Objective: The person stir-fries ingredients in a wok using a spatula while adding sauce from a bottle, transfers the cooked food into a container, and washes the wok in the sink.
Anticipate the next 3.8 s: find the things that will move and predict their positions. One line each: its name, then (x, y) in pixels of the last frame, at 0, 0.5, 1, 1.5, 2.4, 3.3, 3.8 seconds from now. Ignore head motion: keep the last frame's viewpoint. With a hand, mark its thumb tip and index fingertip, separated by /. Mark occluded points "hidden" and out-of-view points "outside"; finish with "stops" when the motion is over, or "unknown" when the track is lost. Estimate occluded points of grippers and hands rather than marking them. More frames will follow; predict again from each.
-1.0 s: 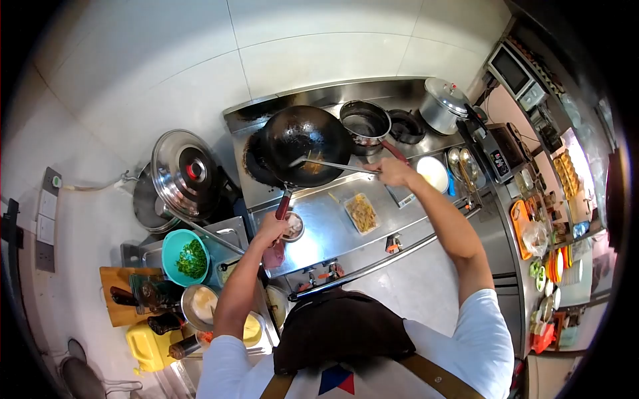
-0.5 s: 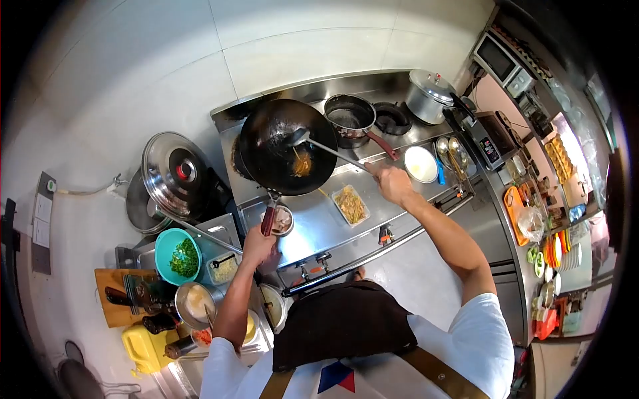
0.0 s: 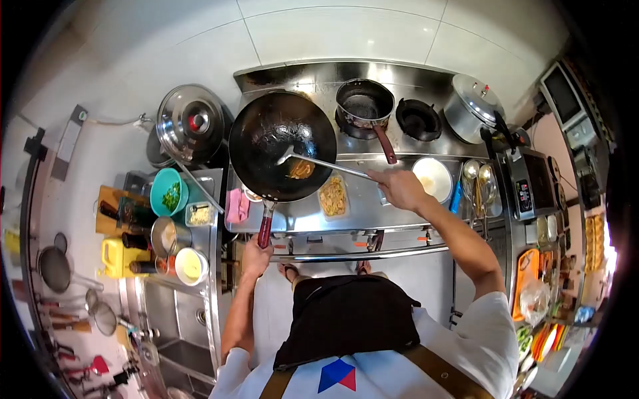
black wok with red handle: (283, 147) (283, 175) (300, 177) (299, 176) (263, 206) (163, 359) (171, 323)
long metal spatula: (329, 165) (363, 182) (378, 188) (391, 190) (374, 197) (182, 320) (171, 329)
stir-fried food strips: (301, 170) (326, 197) (349, 188) (344, 191) hidden hidden hidden
left hand: (269, 248)/(267, 245) (296, 278)/(288, 274) (312, 279)/(303, 277) (313, 280)/(305, 278) (318, 293)/(314, 297) (217, 386)/(219, 391) (201, 344)/(203, 347)
right hand: (383, 187)/(369, 173) (419, 187)/(398, 176) (427, 191)/(408, 180) (440, 203)/(426, 193) (411, 234)/(407, 222) (237, 345)/(229, 337) (184, 332)/(189, 331)

